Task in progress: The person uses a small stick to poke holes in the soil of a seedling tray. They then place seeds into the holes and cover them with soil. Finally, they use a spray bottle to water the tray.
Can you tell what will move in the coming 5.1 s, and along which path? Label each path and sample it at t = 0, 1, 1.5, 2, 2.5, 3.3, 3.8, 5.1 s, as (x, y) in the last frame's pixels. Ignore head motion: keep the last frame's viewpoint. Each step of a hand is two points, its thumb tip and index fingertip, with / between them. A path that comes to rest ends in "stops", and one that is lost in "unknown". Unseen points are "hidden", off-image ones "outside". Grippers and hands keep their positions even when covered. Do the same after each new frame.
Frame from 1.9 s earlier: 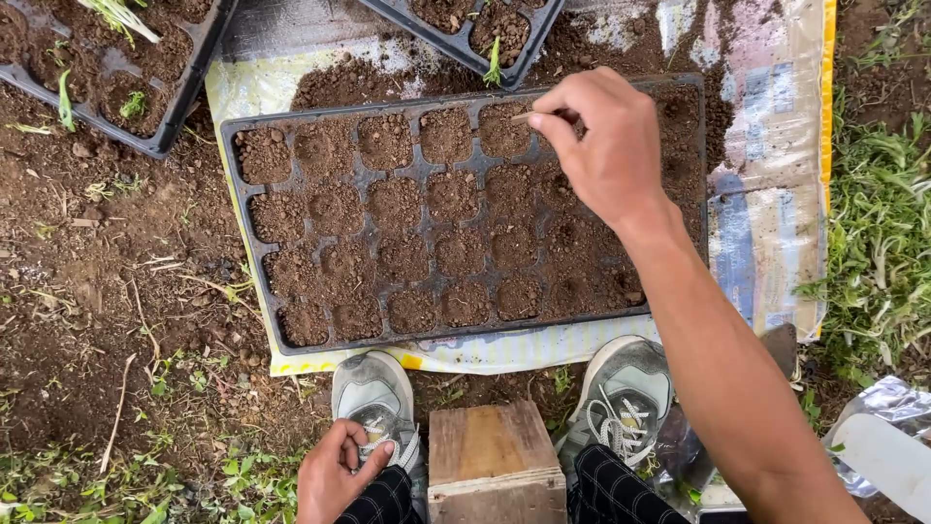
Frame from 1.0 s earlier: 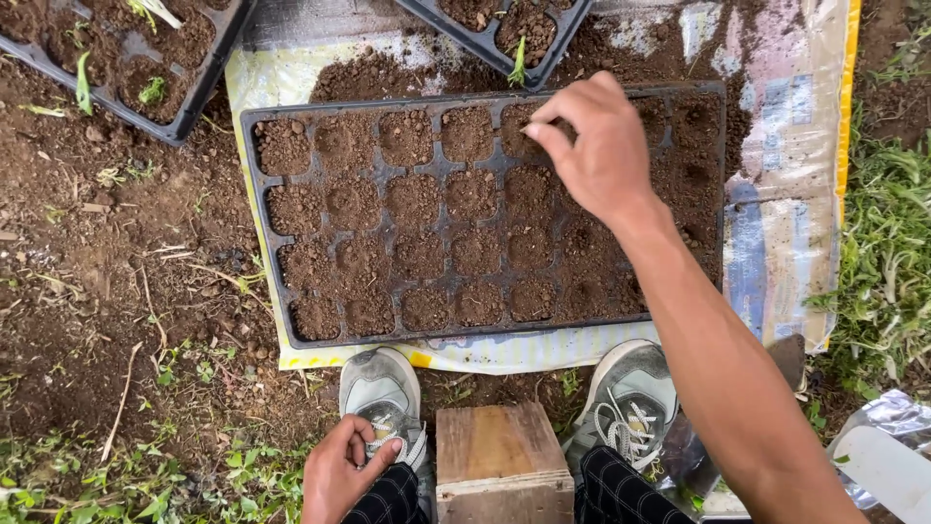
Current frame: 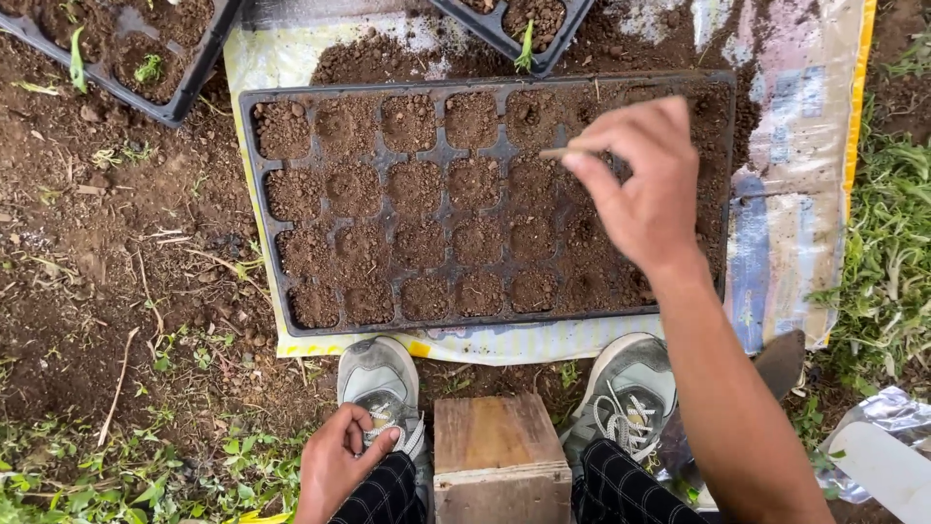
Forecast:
small wooden stick: (559, 153) (542, 180) (550, 176) (550, 230) (546, 242) (540, 241) (533, 242) (551, 298)
right hand: (568, 149)/(576, 151) (541, 178)/(551, 179) (553, 176)/(564, 177) (556, 236)/(564, 231) (550, 246)/(556, 241) (534, 249)/(547, 243) (531, 249)/(534, 246) (555, 307)/(562, 301)

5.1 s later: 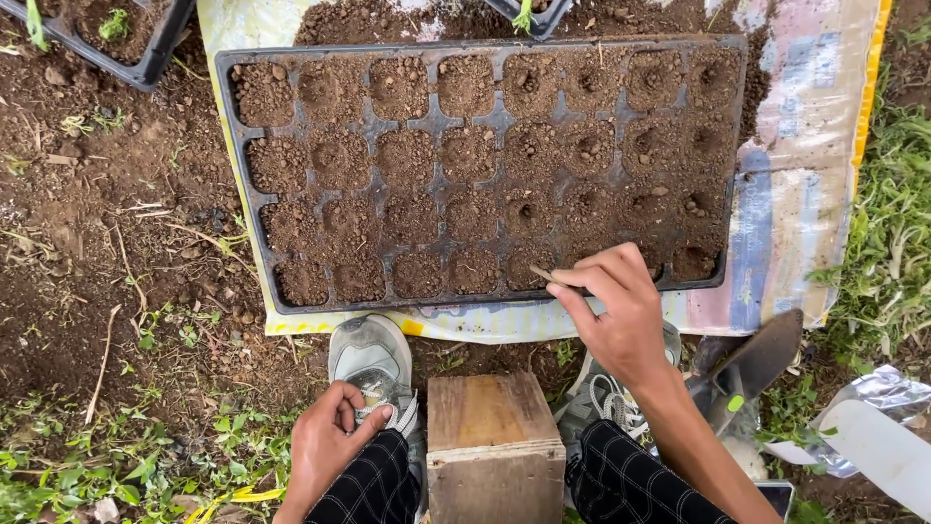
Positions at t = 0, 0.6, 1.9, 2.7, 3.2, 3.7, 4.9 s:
small wooden stick: (545, 275) (533, 276) (533, 278) (538, 277) (533, 275) (531, 277) (523, 277)
right hand: (549, 284)/(556, 278) (533, 290)/(539, 280) (530, 290)/(537, 285) (541, 287)/(546, 281) (533, 283)/(540, 280) (531, 289)/(538, 283) (529, 291)/(536, 281)

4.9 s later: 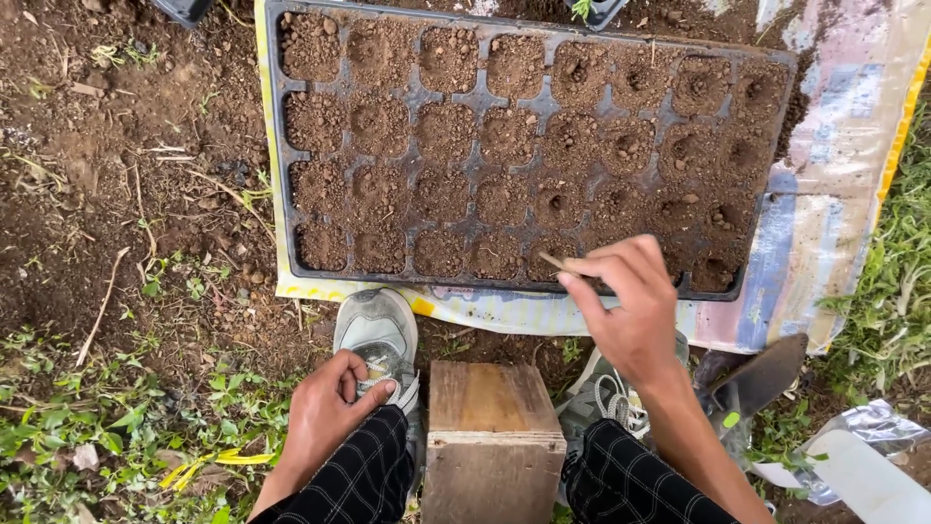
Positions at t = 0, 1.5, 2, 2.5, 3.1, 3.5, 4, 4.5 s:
small wooden stick: (556, 262) (504, 256) (502, 257) (503, 254) (499, 256) (502, 259) (493, 281) (493, 286)
left hand: (391, 387)/(365, 385) (392, 386)/(365, 385) (389, 387)/(364, 385) (297, 301)/(273, 279) (381, 271)/(310, 163) (382, 282)/(307, 171) (380, 291)/(303, 184) (378, 294)/(301, 183)
right hand: (560, 276)/(569, 267) (504, 265)/(511, 259) (502, 271)/(508, 262) (503, 267)/(508, 260) (502, 263)/(503, 261) (509, 266)/(508, 262) (498, 284)/(501, 281) (499, 288)/(499, 286)

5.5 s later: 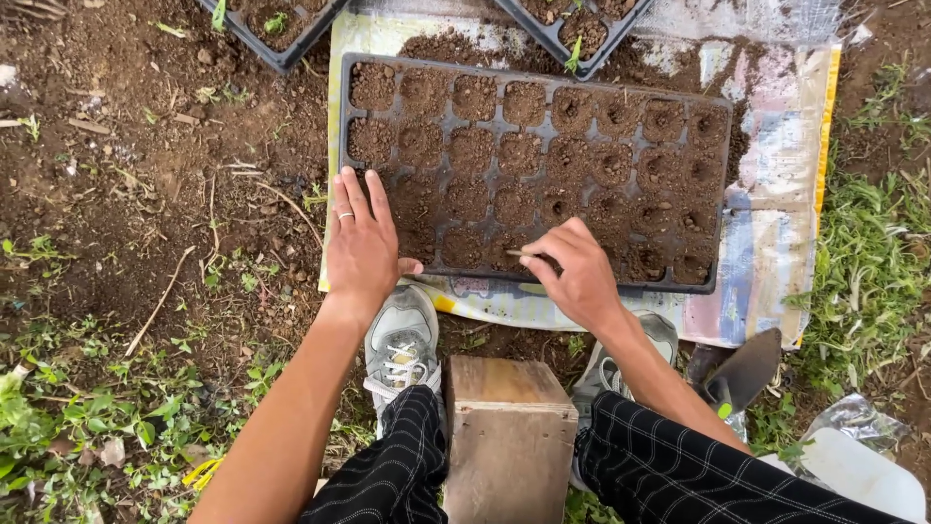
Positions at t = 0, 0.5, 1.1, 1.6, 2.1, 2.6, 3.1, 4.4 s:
small wooden stick: (518, 253) (513, 256) (517, 252) (531, 203) (518, 202) (519, 206) (528, 201) (517, 208)
right hand: (525, 258)/(525, 256) (513, 259)/(517, 260) (526, 255)/(528, 253) (535, 202)/(540, 204) (520, 205)/(525, 204) (523, 208)/(526, 207) (536, 200)/(537, 201) (520, 211)/(523, 209)

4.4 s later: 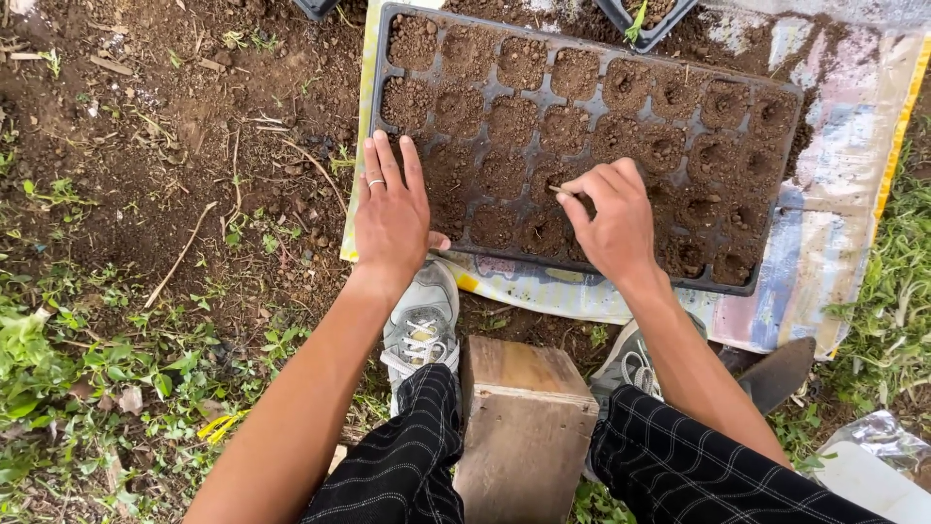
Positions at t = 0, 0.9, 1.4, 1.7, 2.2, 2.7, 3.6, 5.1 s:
small wooden stick: (559, 189) (597, 157) (581, 128) (575, 131) (591, 119) (573, 133) (576, 128) (589, 66)
right hand: (562, 193)/(566, 191) (611, 158)/(612, 161) (582, 132)/(593, 133) (574, 136)/(584, 136) (594, 122)/(603, 117) (571, 138)/(586, 135) (573, 132)/(585, 130) (592, 68)/(606, 68)

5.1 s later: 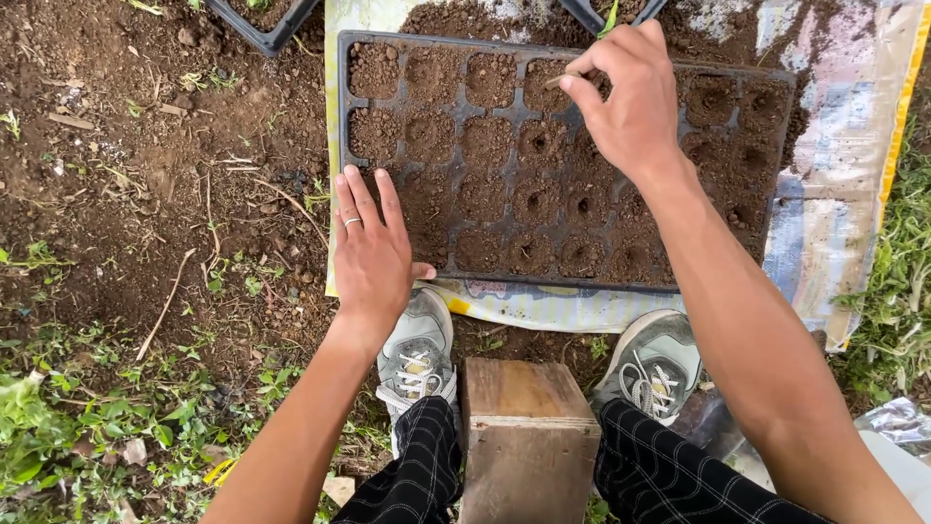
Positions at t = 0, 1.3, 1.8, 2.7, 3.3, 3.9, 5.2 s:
small wooden stick: (559, 80) (562, 71) (563, 72) (559, 80) (556, 85) (691, 102) (479, 73)
left hand: (435, 275)/(380, 172) (435, 277)/(379, 172) (434, 277)/(378, 172) (433, 277)/(379, 170) (435, 277)/(378, 171) (430, 278)/(366, 178) (426, 277)/(361, 176)
right hand: (562, 81)/(577, 80) (569, 66)/(582, 69) (572, 72)/(583, 69) (565, 81)/(579, 76) (558, 88)/(572, 86) (710, 102)/(711, 90) (483, 65)/(491, 66)

